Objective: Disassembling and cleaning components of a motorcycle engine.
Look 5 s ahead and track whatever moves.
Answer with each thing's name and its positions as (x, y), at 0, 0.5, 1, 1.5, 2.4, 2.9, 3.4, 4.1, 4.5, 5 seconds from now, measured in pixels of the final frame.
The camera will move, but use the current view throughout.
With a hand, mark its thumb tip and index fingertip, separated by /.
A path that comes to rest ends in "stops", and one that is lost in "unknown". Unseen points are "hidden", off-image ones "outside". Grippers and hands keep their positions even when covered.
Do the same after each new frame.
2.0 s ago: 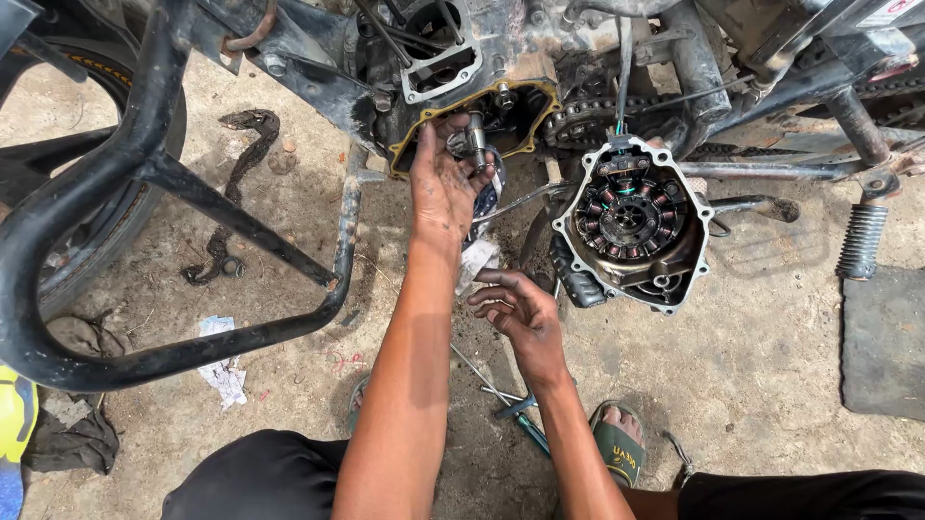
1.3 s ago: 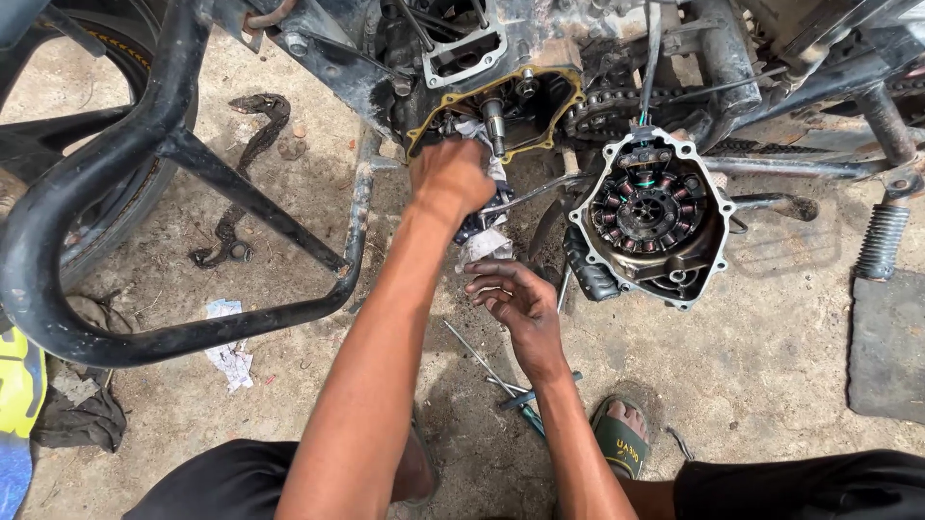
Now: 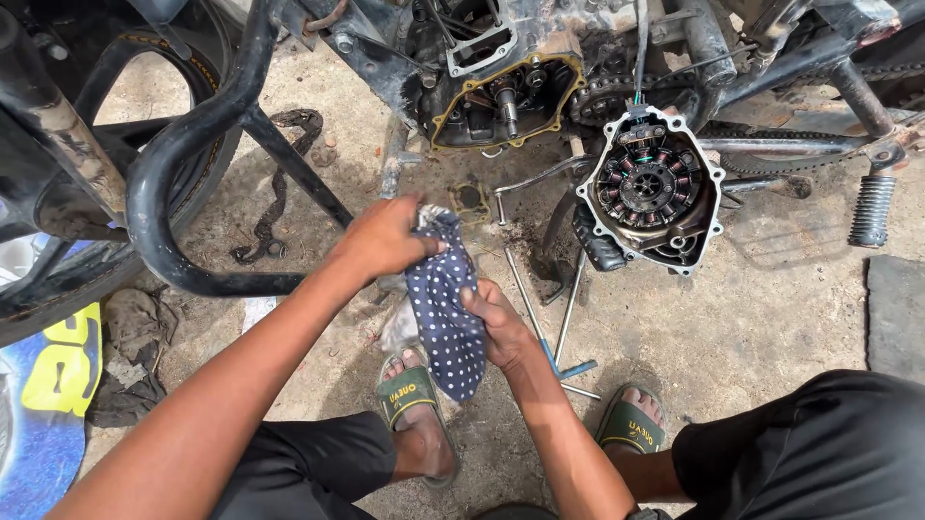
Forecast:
navy polka-dot rag: (442, 300) (495, 238) (538, 175) (490, 238) (510, 224) (500, 229) (502, 233) (496, 326) (519, 381) (488, 415)
left hand: (439, 246)/(426, 211) (433, 254)/(423, 258) (443, 253)/(431, 237) (463, 256)/(472, 225) (481, 272)/(484, 263) (464, 269)/(465, 252) (457, 275)/(469, 255) (450, 205)/(461, 178) (461, 186)/(451, 179) (466, 173)/(462, 167)
right hand: (461, 294)/(445, 289) (536, 231)/(551, 199) (471, 191)/(470, 131) (449, 195)/(464, 128) (434, 189)/(466, 123) (437, 180)/(466, 122) (437, 181)/(460, 118) (514, 276)/(526, 289) (528, 315)/(534, 321) (486, 400)/(483, 393)

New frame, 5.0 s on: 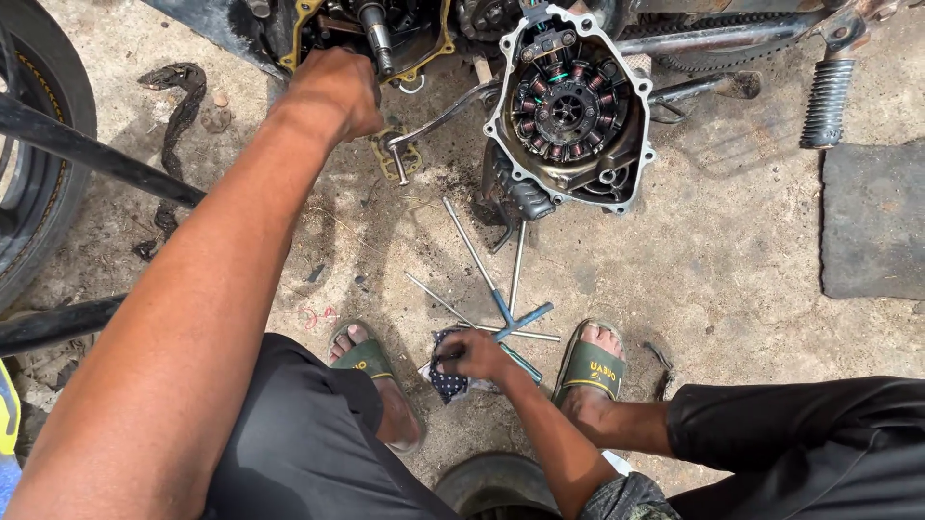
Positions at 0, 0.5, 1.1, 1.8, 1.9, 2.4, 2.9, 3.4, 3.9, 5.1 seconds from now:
navy polka-dot rag: (449, 376) (461, 365) (485, 370) (413, 211) (418, 193) (385, 191) (384, 240) stops
blue T-handle socket wrench: (490, 283) (483, 282) (488, 289) (443, 325) (438, 319) (424, 308) (396, 235) (400, 218) (430, 206) (441, 263)
left hand: (360, 121)/(357, 113) (369, 124)/(359, 108) (451, 362)/(455, 349) (387, 206)/(376, 207) (391, 201)/(387, 199) (364, 192)/(334, 185) (377, 145)/(372, 137) (383, 161)/(378, 155) (563, 310)/(547, 282) (595, 328)/(545, 314)
right hand: (443, 363)/(441, 356) (495, 315)/(512, 307) (502, 307)/(510, 306) (483, 309)/(480, 317) (479, 302)/(478, 309) (490, 310)/(480, 309) (458, 247)/(446, 246) (468, 239)/(451, 237) (529, 224)/(493, 224) (494, 319)/(470, 292)

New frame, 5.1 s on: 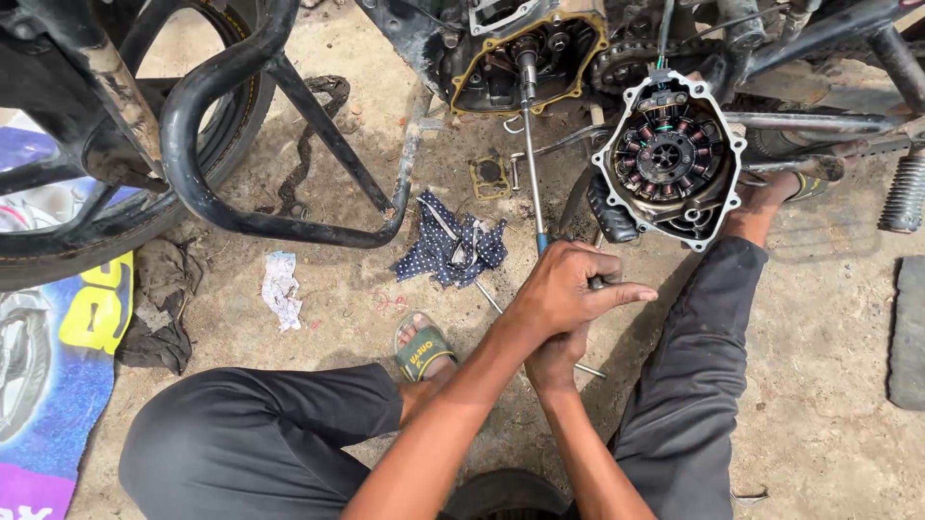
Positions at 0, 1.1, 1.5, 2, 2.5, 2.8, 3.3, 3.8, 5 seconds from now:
blue T-handle socket wrench: (538, 220) (550, 205) (553, 220) (534, 214) (560, 194) (554, 203) (553, 204) (546, 197) (544, 214)
left hand: (647, 300)/(605, 286) (538, 124)/(529, 106) (573, 141)/(570, 110) (593, 310)/(613, 279) (585, 258)/(578, 277) (561, 211)/(547, 225) (552, 216)/(545, 222) (555, 197)/(542, 204) (551, 197)/(549, 198)
right hand: (554, 298)/(538, 274) (565, 247)/(541, 254) (540, 257)/(535, 248) (518, 276)/(516, 275) (550, 293)/(549, 286) (565, 293)/(581, 242) (592, 259)/(551, 243) (543, 285)/(553, 247) (576, 314)/(550, 325)

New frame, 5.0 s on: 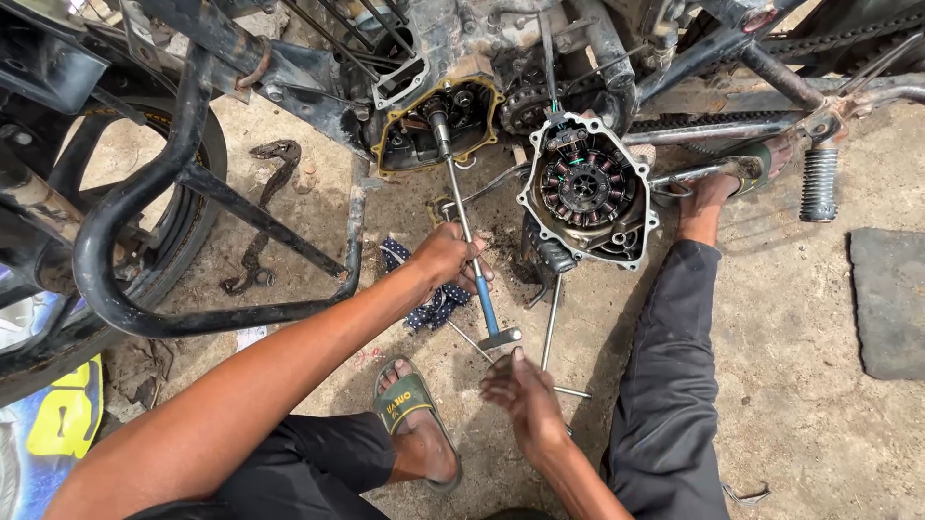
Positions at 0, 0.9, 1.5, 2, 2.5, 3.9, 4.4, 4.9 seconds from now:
left hand: (475, 243)/(476, 244) (483, 240)/(481, 243) (479, 240)/(478, 245) (477, 234)/(474, 238) (439, 192)/(439, 193) (452, 164)/(440, 147) (454, 168)/(430, 140) (439, 165)/(432, 142)
right hand: (514, 357)/(496, 369) (481, 329)/(495, 310) (516, 297)/(475, 307) (481, 364)/(503, 303) (481, 307)/(462, 282) (478, 323)/(490, 290) (483, 304)/(464, 299) (468, 329)/(476, 297)

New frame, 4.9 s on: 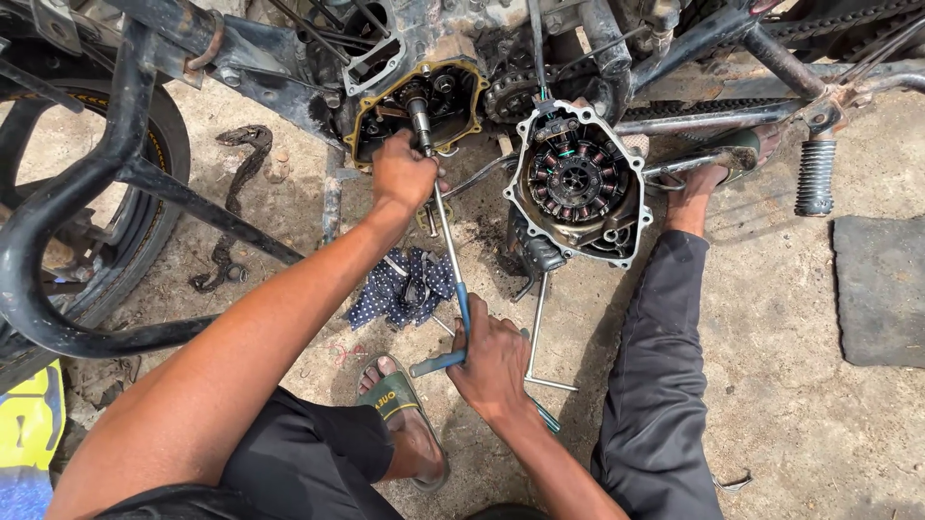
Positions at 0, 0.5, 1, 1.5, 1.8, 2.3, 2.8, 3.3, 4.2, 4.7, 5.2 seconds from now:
blue T-handle socket wrench: (455, 267) (458, 262) (469, 261) (467, 266) (469, 265) (472, 259) (481, 261) (458, 260) (463, 265) (467, 263) (455, 260)
left hand: (428, 155)/(420, 130) (439, 154)/(433, 142) (444, 160)/(434, 158) (446, 167)/(437, 161) (443, 167)/(424, 143) (437, 158)/(429, 141) (439, 158)/(425, 137) (438, 157)/(427, 133) (439, 157)/(433, 144) (416, 272)/(432, 217) (439, 358)/(468, 287)
right hand: (462, 333)/(470, 299) (460, 332)/(473, 304) (480, 322)/(489, 287) (460, 316)/(458, 303) (471, 313)/(462, 304) (490, 325)/(491, 297) (485, 313)/(488, 291) (453, 315)/(455, 295) (434, 341)/(478, 298) (475, 320)/(490, 303) (471, 330)/(488, 328)

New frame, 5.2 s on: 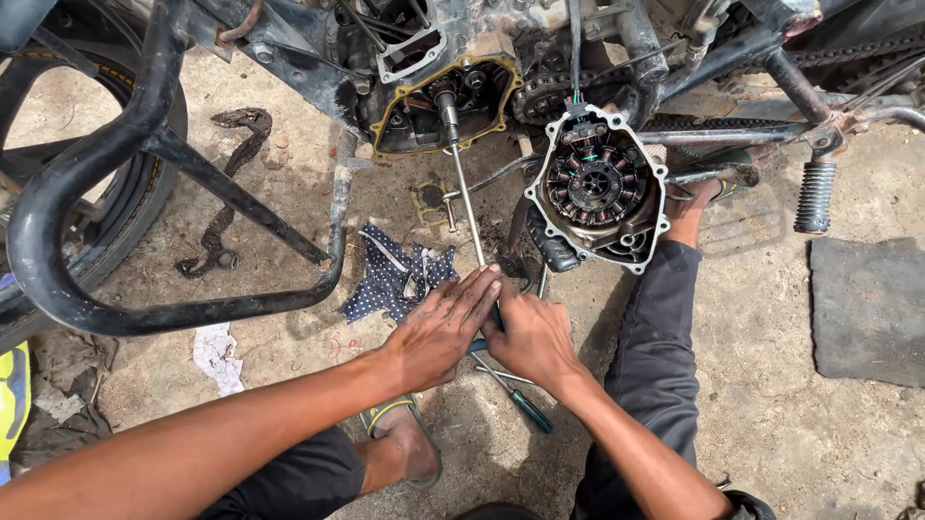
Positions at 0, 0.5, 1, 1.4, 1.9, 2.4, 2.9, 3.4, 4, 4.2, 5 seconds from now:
left hand: (454, 349)/(492, 280) (487, 357)/(485, 368) (491, 350)/(467, 361) (454, 248)/(456, 246) (463, 282)/(494, 228) (462, 362)/(527, 297) (504, 359)/(519, 328) (509, 343)/(521, 319) (523, 346)/(513, 333) (519, 342)/(509, 332) (522, 334)/(507, 327)
right hand: (491, 323)/(507, 322) (482, 312)/(500, 296) (479, 307)/(498, 302) (501, 317)/(509, 309) (491, 301)/(482, 290) (480, 310)/(479, 303) (456, 331)/(459, 306) (465, 323)/(466, 304) (487, 401)/(486, 377) (480, 416)/(478, 390) (471, 330)/(466, 306)

